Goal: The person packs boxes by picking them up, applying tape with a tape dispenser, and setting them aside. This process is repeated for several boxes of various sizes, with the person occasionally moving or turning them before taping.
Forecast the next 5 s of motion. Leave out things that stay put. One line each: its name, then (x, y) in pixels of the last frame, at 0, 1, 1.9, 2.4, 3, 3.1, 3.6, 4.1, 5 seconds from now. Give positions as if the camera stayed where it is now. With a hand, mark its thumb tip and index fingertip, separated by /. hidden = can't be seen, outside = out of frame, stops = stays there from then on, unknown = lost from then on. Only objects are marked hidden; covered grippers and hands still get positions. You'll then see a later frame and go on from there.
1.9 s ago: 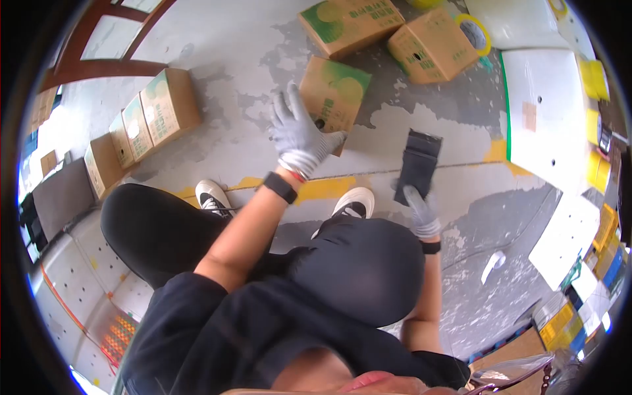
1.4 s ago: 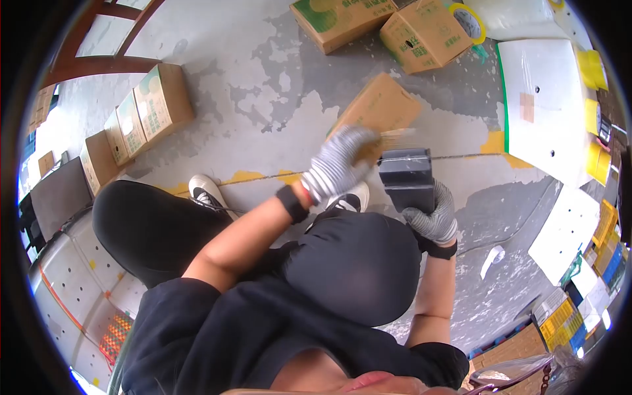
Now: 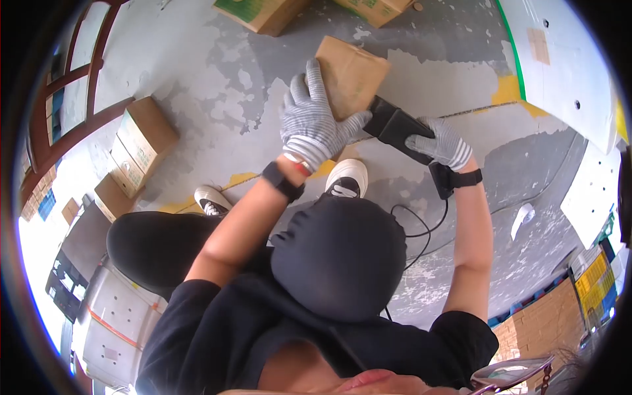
black tape dispenser: (397, 128) (212, 148) (239, 130) (337, 102) (239, 112) (224, 110) (326, 110) (324, 108) (328, 100)
green-printed cardboard box: (346, 87) (105, 208) (111, 187) (102, 195) stops
green-printed cardboard box: (259, 12) (259, 12) (259, 12) outside (190, 97) (190, 97) (273, 72) (276, 73) (277, 64)
left hand: (359, 115)/(322, 69) (103, 205)/(89, 185) (102, 189)/(94, 181) (256, 23)/outside (176, 88)/(207, 101) (176, 92)/(199, 97) (236, 64)/(241, 66) (224, 74)/(209, 68) (283, 83)/(245, 39)
right hand: (408, 142)/(411, 133) (205, 145)/(226, 139) (244, 139)/(257, 138) (337, 131)/(339, 109) (245, 152)/(254, 111) (230, 145)/(241, 106) (335, 129)/(343, 117) (334, 119)/(341, 100) (320, 101)/(347, 100)

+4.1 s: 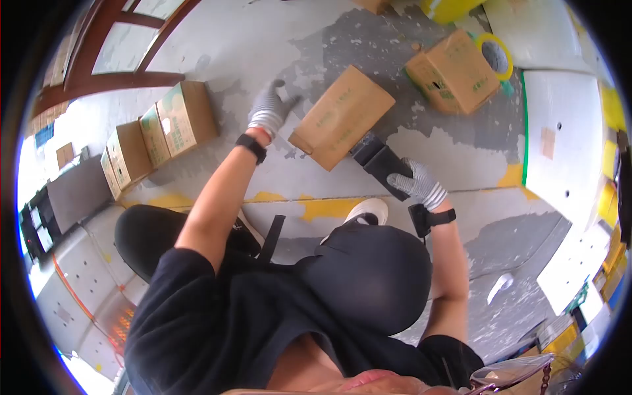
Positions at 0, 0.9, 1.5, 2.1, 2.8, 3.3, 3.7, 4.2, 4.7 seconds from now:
black tape dispenser: (381, 164) (382, 156) (294, 157) (476, 199) (481, 202) (388, 187) (347, 171) (391, 166) (411, 180)
green-printed cardboard box: (342, 117) (349, 111) (148, 134) (140, 141) stops
green-printed cardboard box: (452, 73) (452, 73) (452, 73) (461, 72) (415, 105) (339, 137) (339, 137) (344, 137) (349, 130)
left hand: (296, 98)/(282, 85) (358, 132)/(343, 82) (125, 142)/(128, 126) (467, 122)/(461, 49) (382, 83)/(421, 50) (324, 134)/(332, 146) (292, 144)/(296, 138) (312, 136)/(303, 133) (356, 144)/(328, 111)
right hand: (389, 176)/(394, 161) (377, 156)/(394, 161) (295, 155)/(303, 160) (470, 222)/(473, 197) (482, 225)/(482, 194) (393, 227)/(390, 187) (361, 197)/(369, 171) (401, 180)/(404, 165) (419, 190)/(421, 178)

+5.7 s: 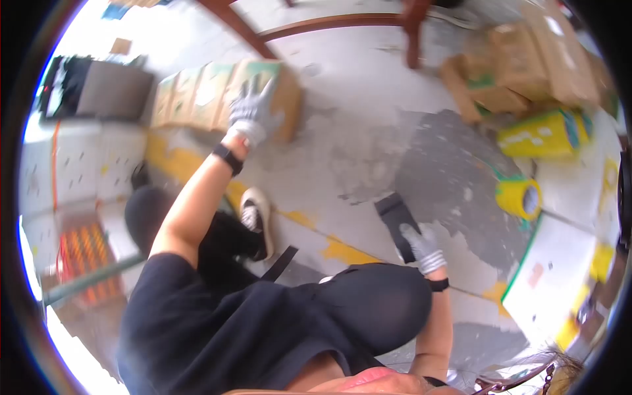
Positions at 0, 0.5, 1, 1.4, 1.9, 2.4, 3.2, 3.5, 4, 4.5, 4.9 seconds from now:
black tape dispenser: (399, 225) (475, 239) (555, 223) hidden (572, 241) (485, 217) (446, 222) (443, 217) (442, 216) (467, 208) (492, 209)
green-printed cardboard box: hidden (583, 68) (570, 65) (590, 75) (430, 170) (452, 168) (415, 180) (431, 175) (432, 170) (139, 94) (153, 109)
right hand: (402, 227)/(405, 233) (464, 256)/(465, 248) (546, 236)/(543, 224) (613, 271)/(609, 251) (561, 302)/(566, 248) (490, 260)/(490, 234) (451, 233)/(452, 227) (449, 228)/(451, 227) (444, 219)/(448, 223) (473, 206)/(470, 216) (515, 295)/(518, 297)

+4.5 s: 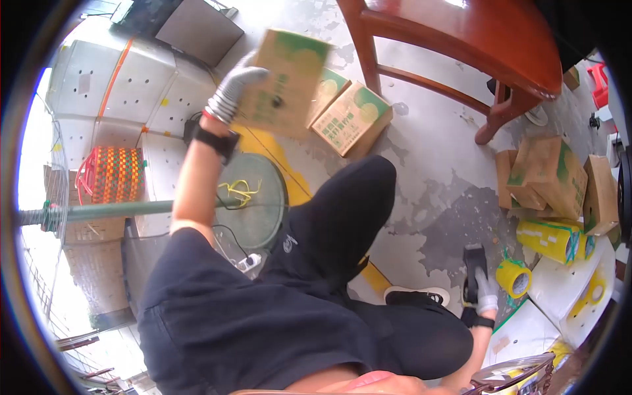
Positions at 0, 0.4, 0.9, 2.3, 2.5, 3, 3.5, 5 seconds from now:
black tape dispenser: (474, 272) (490, 279) (513, 290) (470, 260) (472, 276) (461, 278) (460, 291) (488, 270)
green-printed cardboard box: (283, 83) (249, 76) (247, 69) stops
green-printed cardboard box: (549, 176) (549, 176) (549, 176) (549, 176) (549, 176) (549, 176) (478, 244) (300, 78)
green-printed cardboard box: hidden hidden hidden (538, 193) (538, 193) hidden hidden (548, 181)
left hand: (272, 73)/(282, 55) (234, 59)/(232, 56) (327, 64)/(323, 50) (470, 235)/(470, 236) (460, 213)/(461, 215) (451, 221)/(452, 199) (473, 246)/(483, 220) (551, 193)/(541, 143)
right hand: (479, 272)/(474, 278) (480, 350)/(482, 354) (513, 298)/(514, 292) (471, 275)/(471, 268) (470, 287)/(475, 284) (461, 287)/(465, 286) (461, 296)/(463, 301) (485, 280)/(483, 277)

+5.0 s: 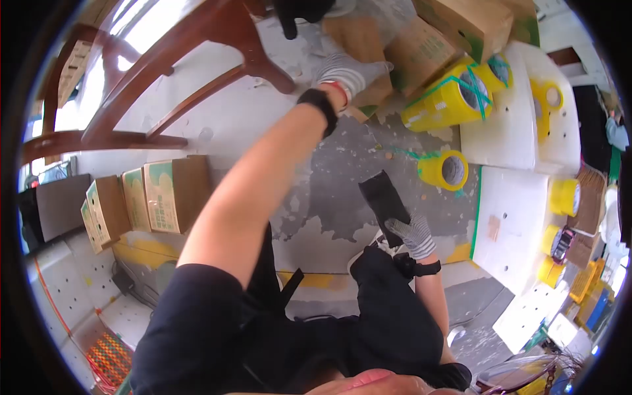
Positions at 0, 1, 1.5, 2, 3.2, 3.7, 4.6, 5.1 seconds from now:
black tape dispenser: (385, 205) (367, 228) (350, 229) (379, 230) (383, 234) (381, 225) (356, 223) (386, 226)
green-printed cardboard box: (357, 59) (336, 191) (336, 191) (336, 191) (343, 194) (349, 193) (115, 205) (120, 202)
left hand: (380, 66)/(320, 32) (346, 200)/(349, 200) (324, 205)/(329, 196) (289, 169)/(289, 154) (346, 187)/(321, 164) (364, 210)/(343, 170) (106, 205)/(95, 188) (153, 157)/(146, 134)
right hand: (387, 222)/(388, 215) (378, 250)/(382, 232) (364, 250)/(370, 232) (385, 247)/(394, 236) (387, 242)/(393, 239) (378, 222)/(388, 225) (362, 223)/(370, 228) (392, 230)/(392, 230)

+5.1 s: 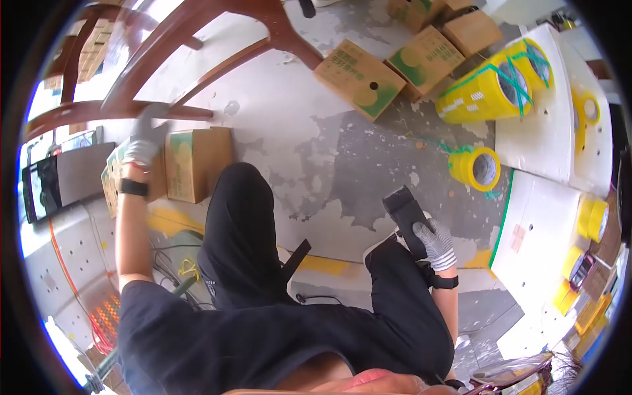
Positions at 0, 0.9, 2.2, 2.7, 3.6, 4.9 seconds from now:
black tape dispenser: (408, 219) (400, 207) (388, 214) (391, 216) (388, 208) (442, 216)
green-printed cardboard box: (359, 79) (342, 119) (355, 167) (362, 165) (179, 175) (188, 162)
green-printed cardboard box: (425, 60) (425, 60) (425, 60) (425, 60) (425, 60) (395, 128)
left hand: (173, 126)/(168, 104) (315, 123)/(336, 86) (338, 148)/(336, 149) (372, 171)/(372, 144) (159, 174)/(157, 142) (374, 132)/(378, 123)
right hand: (413, 225)/(413, 224) (400, 228)/(409, 220) (392, 225)/(399, 222) (398, 226)/(406, 227) (398, 206)/(400, 213) (446, 233)/(442, 222)

